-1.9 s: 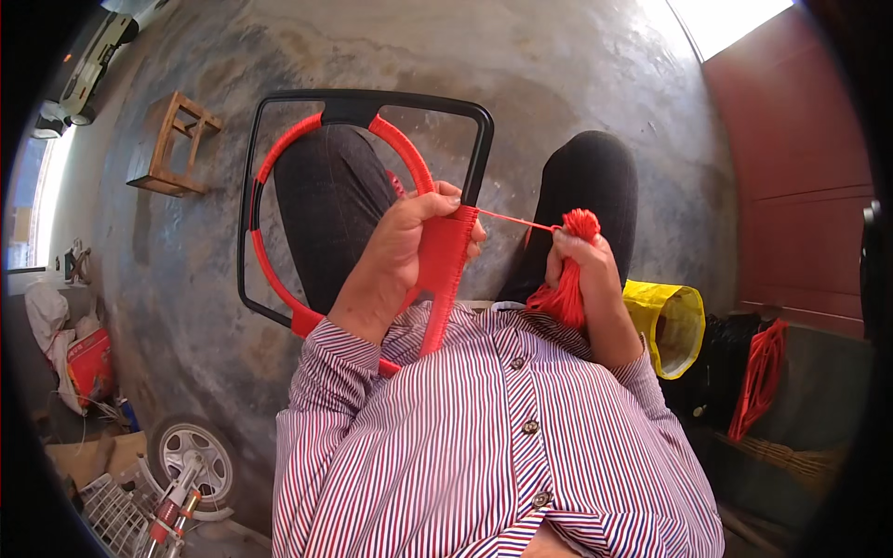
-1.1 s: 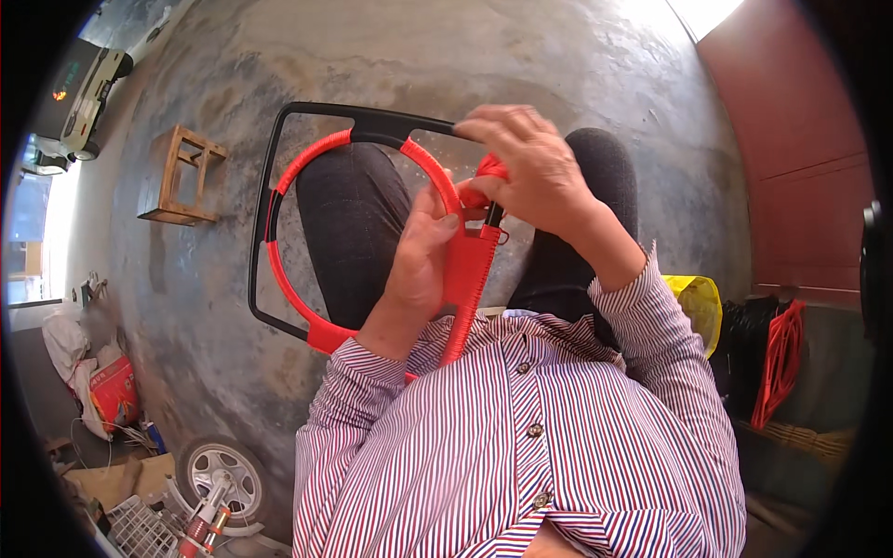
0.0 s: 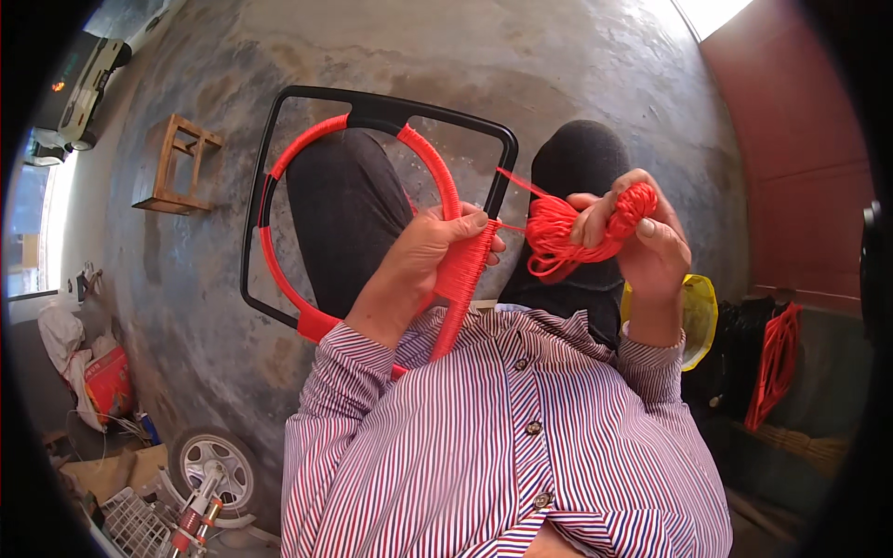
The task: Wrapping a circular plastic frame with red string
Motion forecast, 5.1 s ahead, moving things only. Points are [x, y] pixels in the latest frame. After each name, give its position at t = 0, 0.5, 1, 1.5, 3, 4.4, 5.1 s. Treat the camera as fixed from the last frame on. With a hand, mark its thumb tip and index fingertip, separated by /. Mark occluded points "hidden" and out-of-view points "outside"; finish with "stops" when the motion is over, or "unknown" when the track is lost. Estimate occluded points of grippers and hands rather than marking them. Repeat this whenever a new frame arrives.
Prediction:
bundle of red string: [586, 229] [617, 238] [561, 276] [699, 239] [564, 206] [563, 274] [579, 268]
left hand: [483, 211]/[487, 215] [481, 209]/[482, 213] [482, 216]/[480, 205] [465, 196]/[479, 204] [475, 201]/[489, 218] [470, 196]/[478, 202] [465, 190]/[472, 205]
right hand: [651, 220]/[617, 185] [626, 207]/[616, 183] [540, 276]/[551, 266] [725, 206]/[717, 201] [584, 192]/[576, 188] [531, 277]/[549, 277] [574, 229]/[577, 244]

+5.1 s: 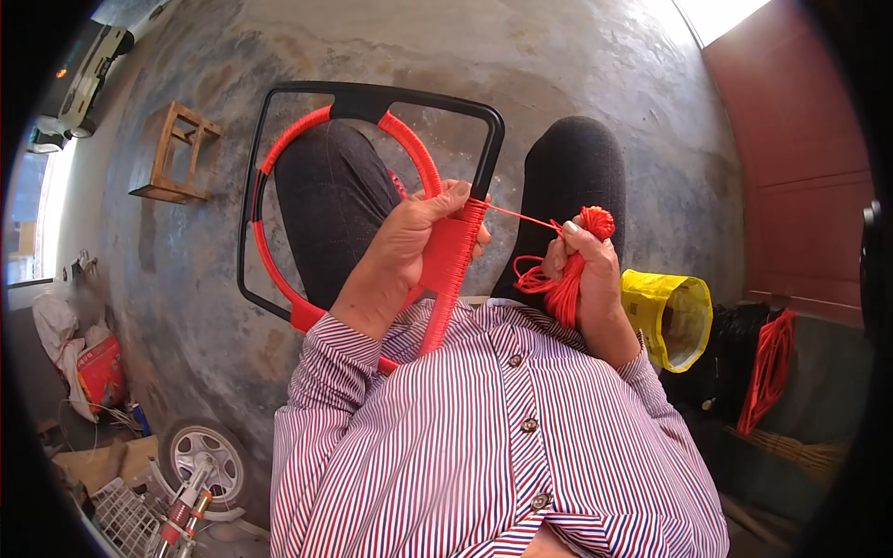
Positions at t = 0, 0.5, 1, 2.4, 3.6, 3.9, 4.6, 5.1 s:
bundle of red string: [575, 265] [565, 260] [534, 261] [467, 156] [576, 261] [562, 281] [657, 218] [515, 222]
left hand: [461, 182]/[468, 198] [459, 183]/[462, 195] [458, 202]/[460, 204] [433, 180]/[468, 163] [481, 211]/[478, 190] [481, 210]/[476, 195] [455, 183]/[476, 186] [442, 178]/[474, 179]
right hand: [571, 225]/[574, 240] [550, 225]/[556, 238] [512, 238]/[521, 232] [497, 209]/[505, 189] [559, 264]/[568, 246] [545, 285]/[555, 268] [681, 221]/[670, 163] [504, 223]/[517, 157]

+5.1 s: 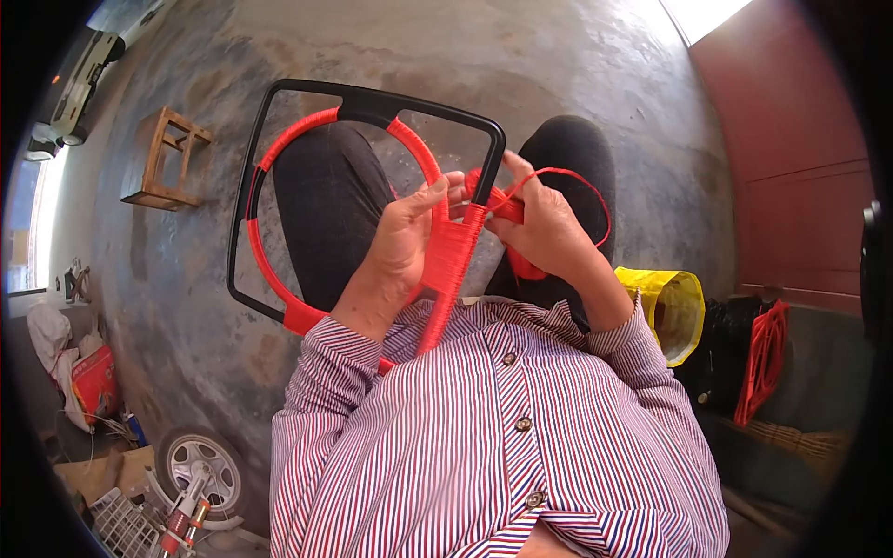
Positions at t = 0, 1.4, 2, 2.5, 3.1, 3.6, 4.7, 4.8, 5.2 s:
bundle of red string: [508, 220] [555, 249] [584, 219] [554, 256] [570, 267] [594, 252] [474, 162] [479, 161] [498, 147]
left hand: [436, 178]/[467, 179] [440, 191]/[463, 193] [461, 195]/[475, 201] [456, 192]/[469, 196] [450, 196]/[468, 182] [448, 190]/[464, 187] [441, 187]/[451, 155] [437, 185]/[458, 160] [433, 184]/[470, 173]
right hand: [497, 222]/[508, 157] [552, 238]/[562, 222] [578, 194]/[564, 168] [535, 251]/[536, 244] [574, 241]/[571, 246] [597, 210]/[593, 218] [483, 155]/[478, 134] [489, 157]/[485, 136] [502, 142]/[508, 113]

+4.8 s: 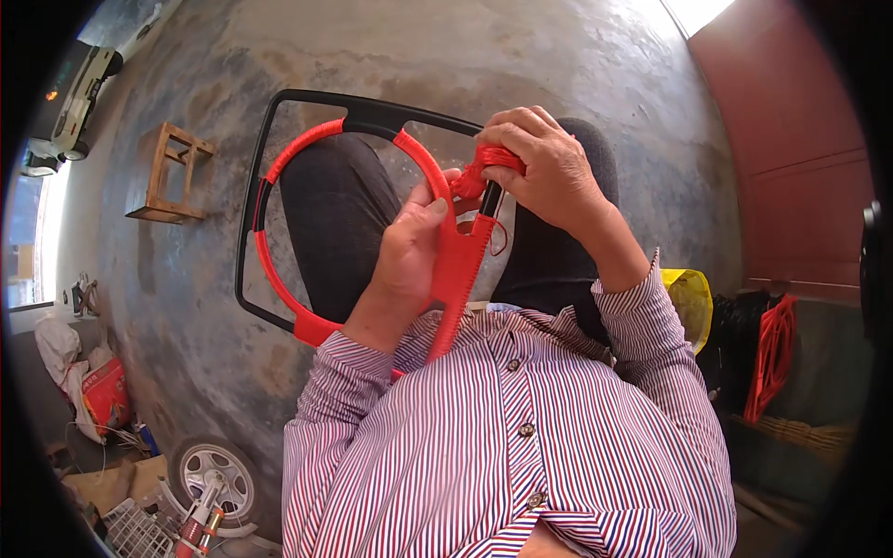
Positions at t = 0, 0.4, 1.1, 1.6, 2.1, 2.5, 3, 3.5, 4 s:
bundle of red string: [481, 170] [501, 156] [544, 198] [623, 226] [569, 269] [597, 258] [655, 229] [524, 256] [476, 189]
left hand: [441, 197]/[461, 170] [437, 195]/[474, 182] [456, 202]/[475, 202] [473, 210]/[481, 206] [479, 215]/[475, 200] [480, 210]/[480, 200] [461, 196]/[475, 194] [457, 197]/[478, 195] [444, 191]/[474, 186]
right hand: [491, 166]/[487, 145] [504, 151]/[509, 121] [573, 206]/[568, 175] [643, 190]/[631, 166] [558, 271]/[556, 242] [600, 241]/[595, 221] [689, 224]/[680, 186] [506, 241]/[512, 185] [519, 186]/[531, 138]

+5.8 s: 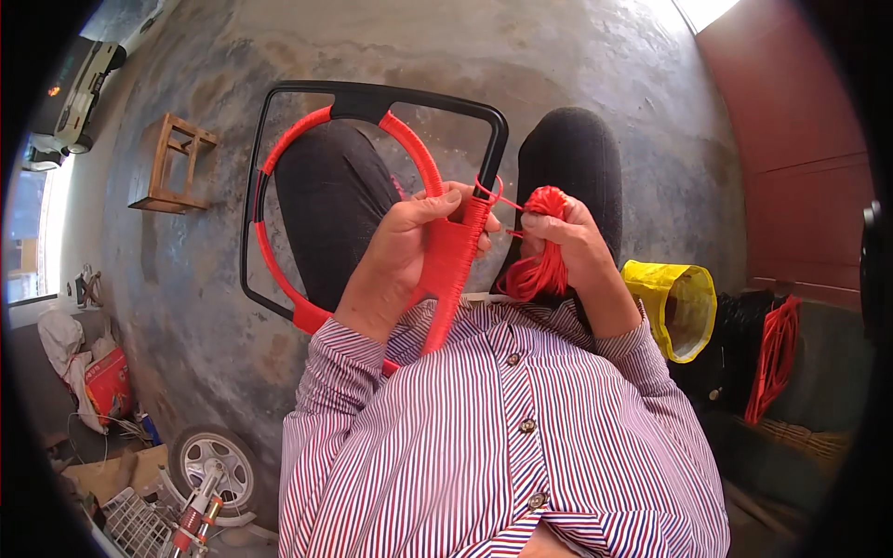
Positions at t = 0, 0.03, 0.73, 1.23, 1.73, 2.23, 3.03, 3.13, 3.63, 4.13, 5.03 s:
bundle of red string: [541, 244] [543, 243] [547, 246] [549, 230] [609, 188] [522, 153] [491, 128] [488, 133] [482, 125] [546, 192] [563, 204]
left hand: [448, 188]/[475, 191] [446, 187]/[474, 190] [446, 189]/[470, 186] [433, 186]/[474, 193] [436, 185]/[467, 182] [424, 176]/[450, 160] [429, 179]/[471, 166] [429, 179]/[470, 168] [433, 180]/[476, 177] [439, 184]/[471, 187] [455, 187]/[474, 192]
right hand: [526, 223]/[528, 220] [532, 221]/[535, 218] [551, 216]/[554, 232] [557, 190]/[551, 197] [619, 165]/[619, 109] [493, 158]/[475, 130] [530, 169]/[529, 157] [521, 182]/[520, 170] [496, 203]/[498, 166] [571, 169]/[557, 160] [569, 174]/[566, 154]

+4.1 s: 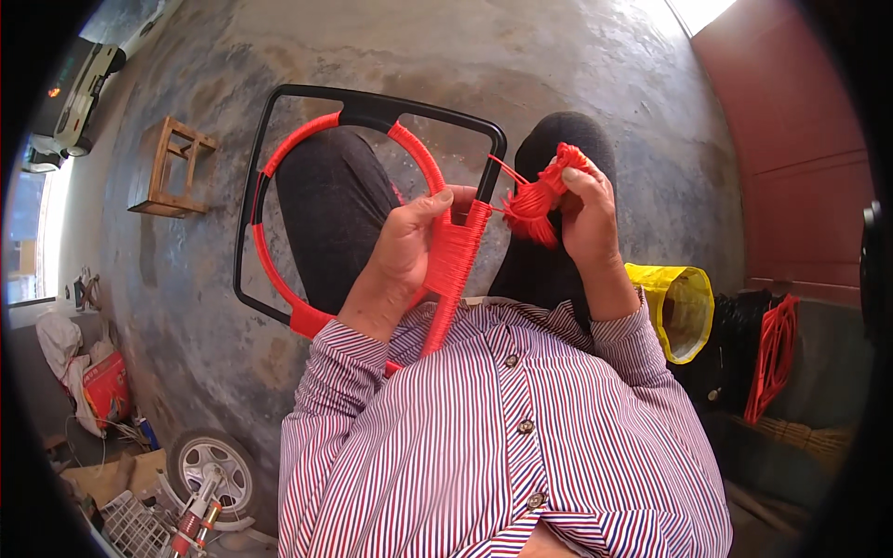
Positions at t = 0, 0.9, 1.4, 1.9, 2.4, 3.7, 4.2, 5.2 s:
bundle of red string: [544, 195] [561, 207] [542, 256] [578, 240] [730, 209] [494, 200] [474, 177] [680, 243]
left hand: [439, 188]/[471, 191] [455, 192]/[474, 197] [464, 202]/[478, 185] [458, 197]/[473, 195] [464, 192]/[484, 193] [444, 184]/[477, 183] [437, 183]/[468, 174] [454, 186]/[485, 191]
right hand: [568, 173]/[555, 164] [567, 178]/[564, 158] [524, 252]/[533, 238] [568, 231]/[570, 215] [768, 204]/[758, 200] [512, 208]/[502, 145] [501, 183]/[514, 135] [710, 202]/[698, 202]

